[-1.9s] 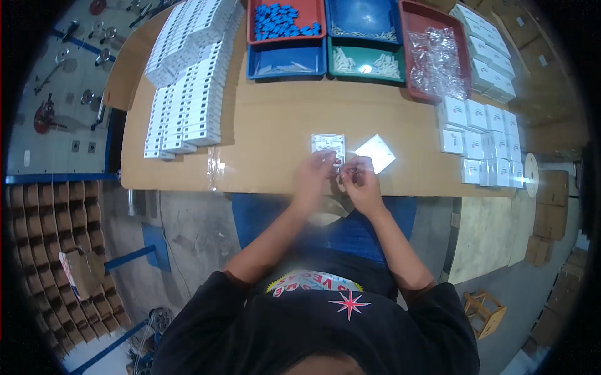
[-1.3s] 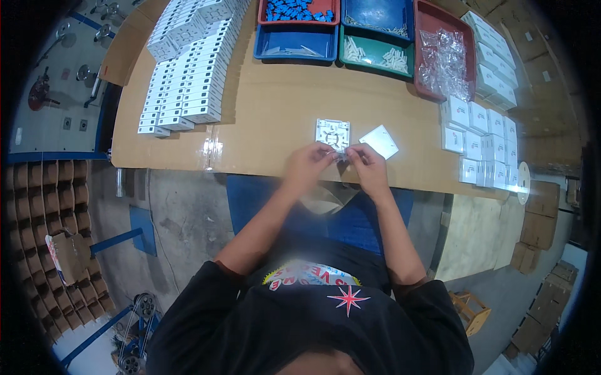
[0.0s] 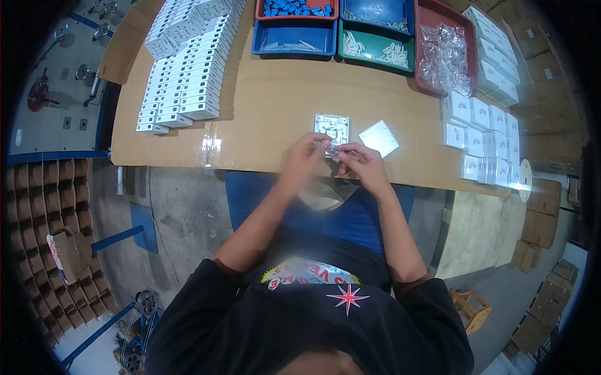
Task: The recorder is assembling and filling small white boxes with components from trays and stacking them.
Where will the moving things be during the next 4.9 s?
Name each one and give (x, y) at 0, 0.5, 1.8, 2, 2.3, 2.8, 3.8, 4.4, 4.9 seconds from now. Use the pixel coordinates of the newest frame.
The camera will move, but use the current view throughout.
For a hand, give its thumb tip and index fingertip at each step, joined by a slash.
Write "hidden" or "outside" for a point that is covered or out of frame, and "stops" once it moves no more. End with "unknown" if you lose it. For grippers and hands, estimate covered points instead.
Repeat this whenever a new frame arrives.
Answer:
small clear plastic bag: (332, 153) (335, 153) (313, 144) (313, 143) (313, 144) (324, 141) stops
white wall plug: hidden hidden hidden (368, 51) (375, 56) (341, 133) (331, 137) hidden hidden
left hand: (328, 144)/(330, 138) (331, 147)/(334, 137) (304, 136)/(307, 140) (304, 136)/(308, 139) (303, 140)/(307, 142) (310, 133)/(316, 136) (314, 134)/(319, 135) stops
right hand: (342, 156)/(337, 151) (343, 156)/(340, 151) (364, 54)/(368, 52) (366, 52)/(367, 51) (371, 56)/(374, 54) (341, 134)/(342, 130) (335, 138)/(336, 134) (322, 142)/(324, 137) (327, 146)/(329, 140)

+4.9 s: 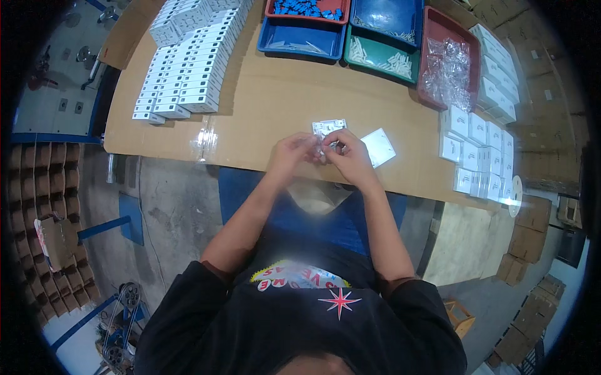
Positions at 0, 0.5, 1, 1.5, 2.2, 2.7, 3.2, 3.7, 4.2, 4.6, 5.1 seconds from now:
white wall plug: hidden hidden hidden (366, 55) (347, 123) (328, 137) (324, 138) hidden hidden hidden hidden
right hand: (324, 149)/(326, 144) (353, 95)/(355, 94) (366, 53)/(366, 50) (367, 55)/(368, 54) (348, 120)/(349, 117) (329, 138)/(331, 134) (327, 138)/(329, 137) (321, 144)/(323, 139) (325, 142)/(327, 140) (331, 144)/(335, 141) (329, 145)/(333, 143)

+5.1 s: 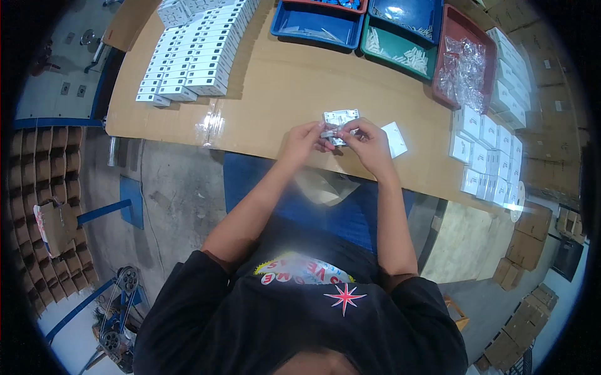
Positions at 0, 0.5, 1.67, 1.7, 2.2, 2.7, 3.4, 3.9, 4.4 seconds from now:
small metal screw: hidden hidden hidden hidden (388, 98) (351, 125) (342, 128) hidden hidden
left hand: (323, 123)/(332, 126) (318, 128)/(323, 129) (313, 133)/(318, 135) (313, 134)/(318, 135) (320, 127)/(326, 130) (324, 126)/(333, 127) (333, 134)/(334, 130) (330, 132)/(333, 129) (326, 125)/(335, 127)
right hand: (341, 135)/(345, 133) (375, 76)/(375, 75) (383, 13)/(379, 11) (384, 13)/(381, 11) (388, 97)/(389, 93) (351, 125)/(353, 121) (344, 130)/(345, 126) (337, 133)/(338, 128) (342, 133)/(343, 128)

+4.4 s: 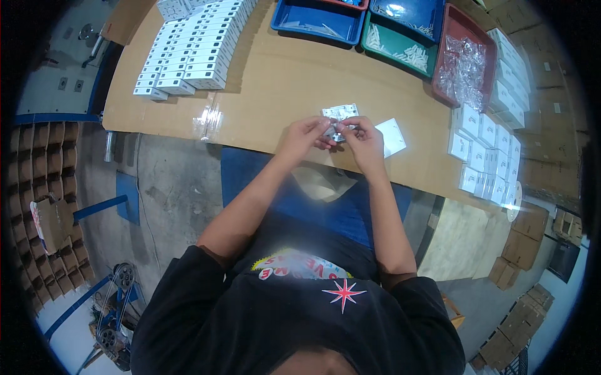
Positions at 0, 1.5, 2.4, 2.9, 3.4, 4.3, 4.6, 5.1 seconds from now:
small metal screw: hidden (379, 6) (337, 115) (336, 122) hidden hidden hidden hidden
left hand: (325, 120)/(333, 122) (316, 129)/(320, 132) (317, 118)/(328, 124) (328, 126)/(332, 125) (322, 118)/(328, 119) (316, 114)/(328, 117) (318, 116)/(329, 119) (321, 120)/(326, 121)
right hand: (341, 128)/(342, 124) (378, 5)/(379, 2) (338, 116)/(342, 113) (338, 122)/(342, 120) (331, 129)/(333, 123) (339, 129)/(342, 126) (339, 128)/(343, 125) (344, 41)/(346, 38)

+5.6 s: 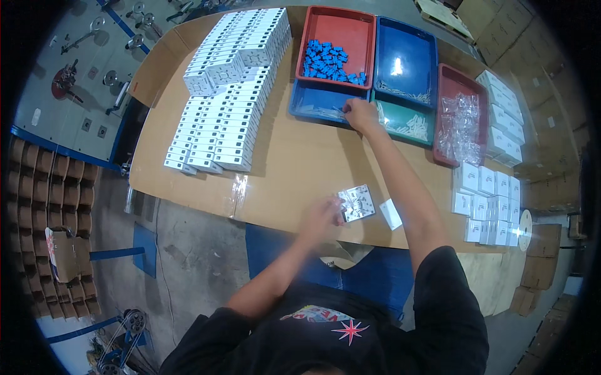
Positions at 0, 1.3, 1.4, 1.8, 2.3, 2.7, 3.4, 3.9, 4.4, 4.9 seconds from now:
small clear plastic bag: (342, 205) (352, 208) (353, 208) (353, 209) (351, 212) (348, 212) (348, 213) (350, 214) (352, 217) (364, 198)
thin translucent plastic stick: (343, 112) (367, 203) (367, 202) (358, 204) hidden hidden hidden hidden hidden hidden
left hand: (336, 202)/(341, 202) (342, 203)/(349, 200) (342, 203)/(350, 199) (345, 204)/(351, 200) (346, 209)/(349, 205) (343, 206)/(346, 203) (343, 207)/(345, 203) (345, 209)/(348, 205) stops
right hand: (348, 114)/(346, 111) (370, 205)/(368, 202) (370, 205)/(368, 202) (362, 206)/(363, 200) (355, 209)/(357, 205) (351, 213)/(353, 208) (357, 210)/(358, 207) (356, 214)/(356, 209) (356, 215)/(357, 215) (372, 197)/(371, 193)

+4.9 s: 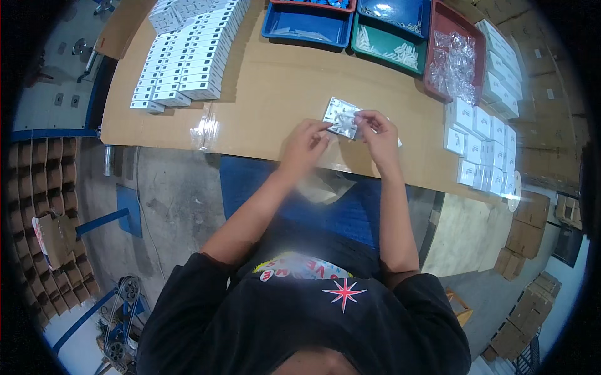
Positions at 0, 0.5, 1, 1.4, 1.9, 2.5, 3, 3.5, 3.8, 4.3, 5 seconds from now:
small clear plastic bag: (346, 121) (342, 118) (344, 119) (342, 120) (336, 122) (332, 122) (332, 121) (331, 123) (335, 117) (335, 118) (338, 122)
left hand: (326, 135)/(329, 125) (329, 140)/(331, 125) (335, 142)/(337, 121) (331, 138)/(335, 121) (329, 125)/(330, 118) (326, 123)/(325, 117) (324, 122)/(321, 117) (327, 132)/(331, 119) (325, 139)/(331, 119) (323, 144)/(327, 116) (327, 145)/(316, 113)
right hand: (355, 120)/(354, 116) (348, 127)/(348, 122) (354, 125)/(352, 120) (350, 130)/(347, 121) (343, 126)/(345, 124) (338, 127)/(339, 122) (338, 124)/(340, 122) (341, 132)/(339, 124) (363, 127)/(359, 118) (376, 92)/(370, 85) outside

